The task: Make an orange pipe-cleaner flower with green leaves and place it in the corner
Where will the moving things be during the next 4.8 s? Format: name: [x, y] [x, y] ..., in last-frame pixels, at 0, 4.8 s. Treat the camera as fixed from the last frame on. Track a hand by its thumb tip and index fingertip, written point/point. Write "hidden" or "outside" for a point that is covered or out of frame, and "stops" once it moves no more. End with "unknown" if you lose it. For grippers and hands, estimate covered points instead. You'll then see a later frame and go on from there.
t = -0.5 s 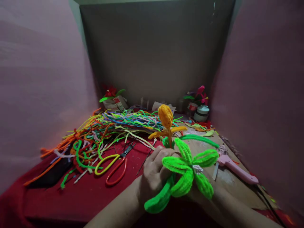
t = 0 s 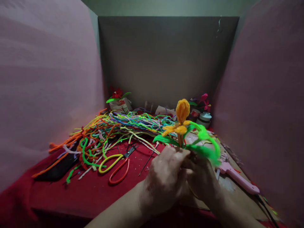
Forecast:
orange and green pipe-cleaner flower bouquet: [185, 135] [195, 151]
left hand: [185, 166]/[188, 159] [148, 127]/[152, 128]
right hand: [180, 156]/[181, 154] [195, 158]/[187, 154]

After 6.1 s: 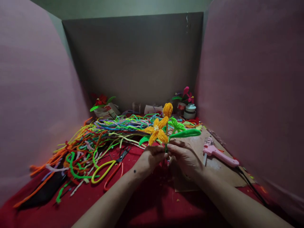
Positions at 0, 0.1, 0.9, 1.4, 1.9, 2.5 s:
orange and green pipe-cleaner flower bouquet: [165, 130] [167, 130] [169, 135] [158, 118] [159, 124] [155, 85]
left hand: [173, 155]/[173, 157] [174, 156]/[173, 159] [172, 156]/[172, 157] [157, 142]/[155, 144] [156, 147]/[158, 148] [164, 160]/[169, 161]
right hand: [168, 147]/[170, 149] [169, 144]/[171, 149] [169, 145]/[168, 143] [195, 125]/[193, 123] [159, 118]/[164, 96] [154, 75]/[155, 62]

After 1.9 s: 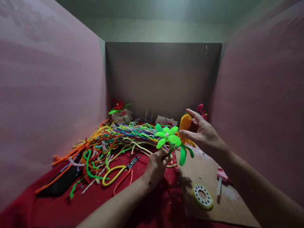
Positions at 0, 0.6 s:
orange and green pipe-cleaner flower bouquet: [176, 136] [176, 100]
left hand: [169, 159]/[171, 161] [176, 175]/[180, 177]
right hand: [180, 131]/[185, 111] [177, 92]/[180, 82]

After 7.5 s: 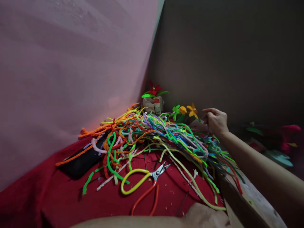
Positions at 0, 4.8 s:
orange and green pipe-cleaner flower bouquet: [184, 113] [172, 101]
right hand: [208, 114]/[202, 111] [178, 112]/[178, 111]

